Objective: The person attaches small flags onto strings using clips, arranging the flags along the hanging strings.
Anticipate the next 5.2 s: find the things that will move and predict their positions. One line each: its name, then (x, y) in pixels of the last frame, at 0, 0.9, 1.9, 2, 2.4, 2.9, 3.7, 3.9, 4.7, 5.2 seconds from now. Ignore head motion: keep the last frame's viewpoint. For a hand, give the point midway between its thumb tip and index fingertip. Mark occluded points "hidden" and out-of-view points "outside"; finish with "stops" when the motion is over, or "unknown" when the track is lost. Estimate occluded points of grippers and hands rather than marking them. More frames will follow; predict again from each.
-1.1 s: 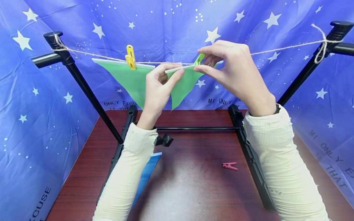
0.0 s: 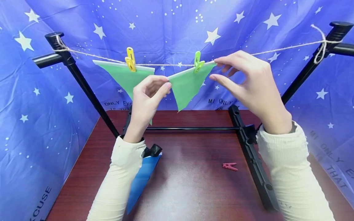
left hand: (172, 82) (156, 104) (144, 127) (144, 129) (145, 137) (146, 144) (147, 153) (147, 154) (147, 159) (147, 161)
right hand: (216, 70) (237, 100) (242, 131) (242, 134) (239, 141) (236, 148) (232, 158) (231, 160) (233, 168) (234, 169)

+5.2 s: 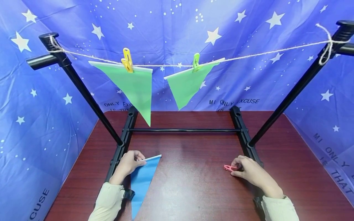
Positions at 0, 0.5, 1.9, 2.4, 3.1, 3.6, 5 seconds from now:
blue triangular flag: (143, 177) (145, 176) (154, 166) (156, 162) (162, 159) (169, 156) (192, 144)
red clothespin: (231, 168) (230, 166) (231, 156) (233, 150) (233, 142) (236, 133) (246, 117)
left hand: (146, 163) (147, 161) (157, 152) (160, 150) (167, 147) (173, 145) (197, 135)
right hand: (235, 173) (233, 168) (236, 157) (237, 149) (239, 142) (242, 133) (252, 117)

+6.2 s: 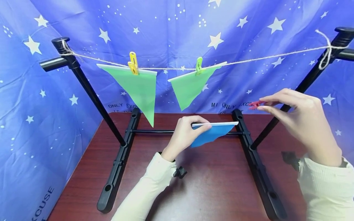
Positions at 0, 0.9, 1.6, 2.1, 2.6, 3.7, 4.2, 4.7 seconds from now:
blue triangular flag: (210, 133) (226, 119) (238, 107) (242, 100) (246, 95) (251, 87) stops
red clothespin: (255, 105) (268, 87) (276, 71) hidden hidden (271, 66) (270, 67) (272, 65)
left hand: (214, 126) (232, 110) (243, 97) (246, 90) (250, 85) (257, 73) (260, 72) (263, 71)
right hand: (265, 106) (280, 85) (291, 66) unknown

